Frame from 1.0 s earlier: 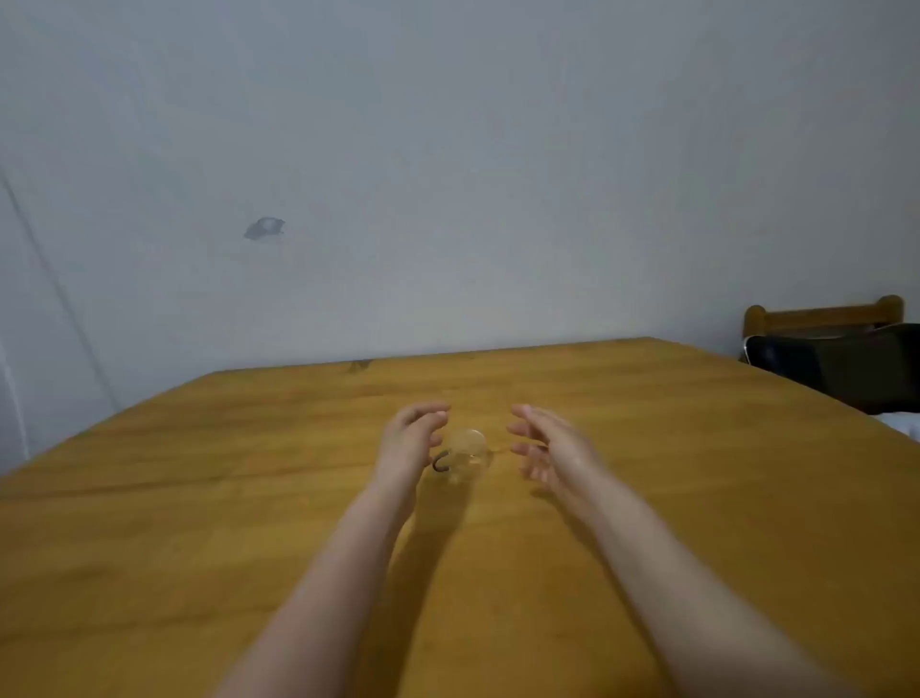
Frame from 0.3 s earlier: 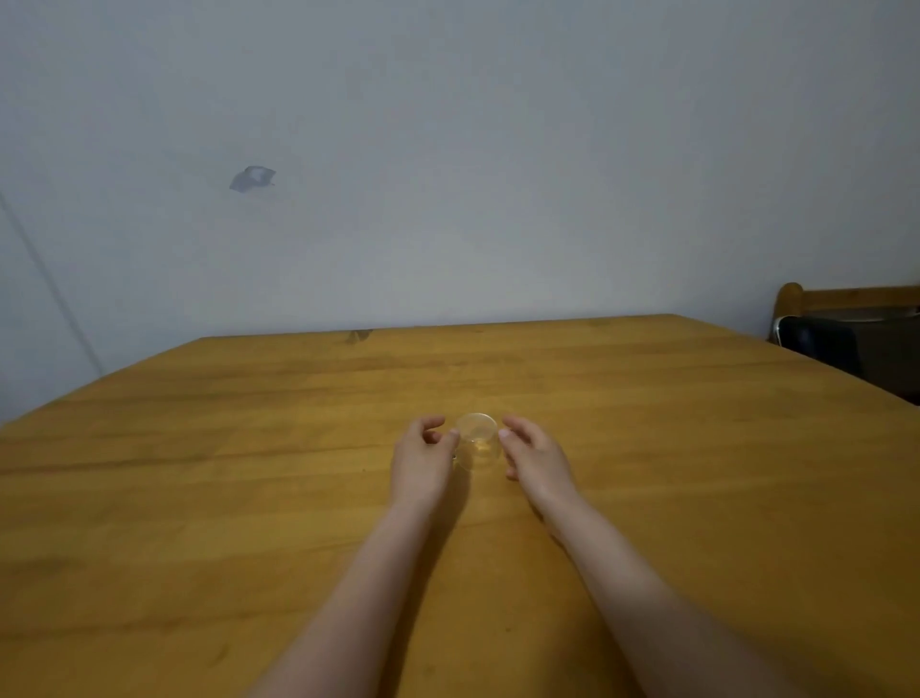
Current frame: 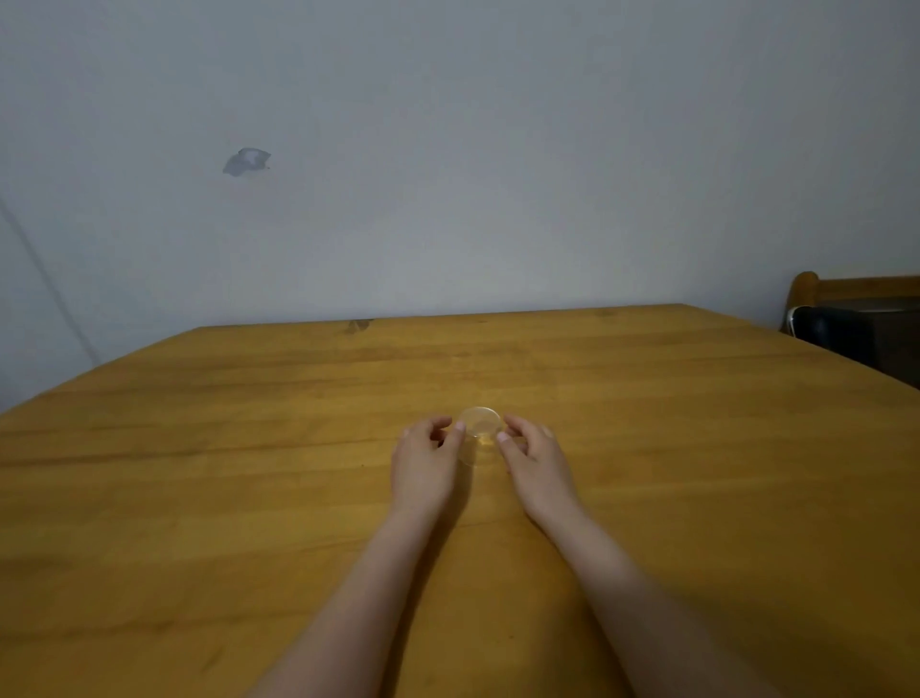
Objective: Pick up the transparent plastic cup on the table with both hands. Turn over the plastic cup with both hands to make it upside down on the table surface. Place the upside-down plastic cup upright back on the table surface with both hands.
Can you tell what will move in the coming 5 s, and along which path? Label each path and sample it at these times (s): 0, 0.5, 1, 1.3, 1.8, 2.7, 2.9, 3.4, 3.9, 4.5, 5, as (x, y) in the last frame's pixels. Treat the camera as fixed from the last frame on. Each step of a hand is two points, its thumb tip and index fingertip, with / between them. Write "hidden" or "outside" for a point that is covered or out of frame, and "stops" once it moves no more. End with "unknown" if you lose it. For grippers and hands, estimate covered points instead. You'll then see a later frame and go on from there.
transparent plastic cup with dark handle: (480, 433) (480, 432) (479, 424) (479, 419) (489, 415) (494, 418) (492, 416) (487, 417) (488, 422) (487, 428) (487, 432)
left hand: (461, 422)/(453, 421) (463, 424)/(465, 421) (464, 423)/(460, 403) (464, 427)/(465, 400) (469, 432)/(478, 400) (498, 423)/(479, 401) (496, 425)/(474, 399) (486, 430)/(470, 396) (484, 435)/(476, 397) (478, 446)/(478, 406) (478, 452)/(477, 411)
right hand: (500, 432)/(504, 413) (491, 435)/(495, 417) (489, 425)/(492, 409) (489, 422)/(498, 416) (502, 415)/(513, 414) (480, 433)/(517, 393) (476, 434)/(510, 392) (487, 437)/(507, 402) (485, 440)/(506, 402) (488, 447)/(504, 410) (486, 454)/(503, 418)

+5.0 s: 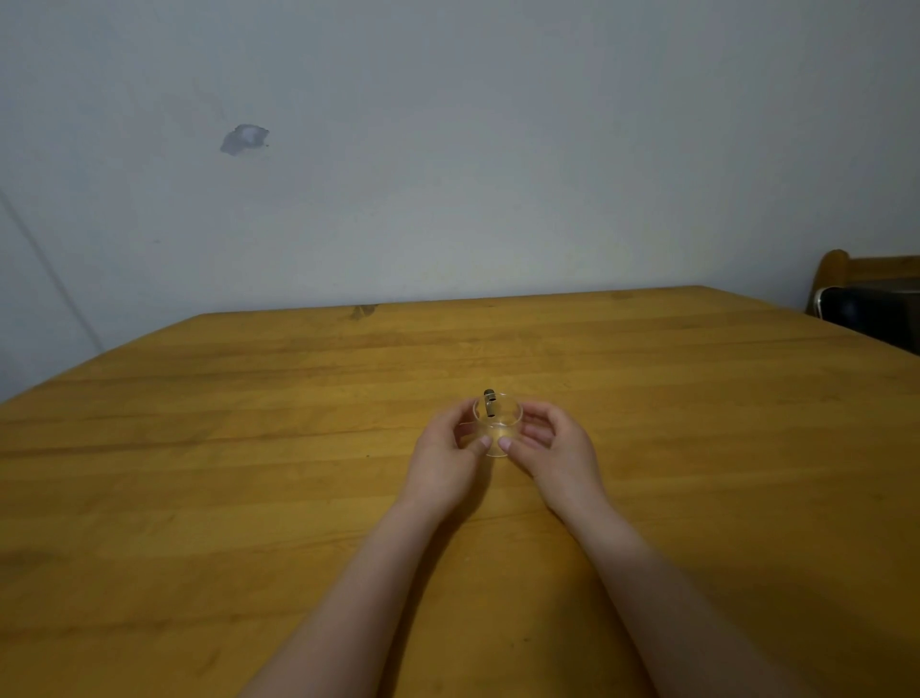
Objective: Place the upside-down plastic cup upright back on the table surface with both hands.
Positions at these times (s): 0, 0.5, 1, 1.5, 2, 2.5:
left hand: (488, 442)/(487, 399) (487, 443)/(484, 400) (491, 442)/(483, 403) (496, 440)/(471, 396) (488, 436)/(463, 395) (473, 419)/(463, 401)
right hand: (497, 444)/(515, 406) (498, 446)/(513, 408) (498, 445)/(511, 406) (492, 447)/(516, 404) (494, 448)/(532, 396) (501, 433)/(531, 394)

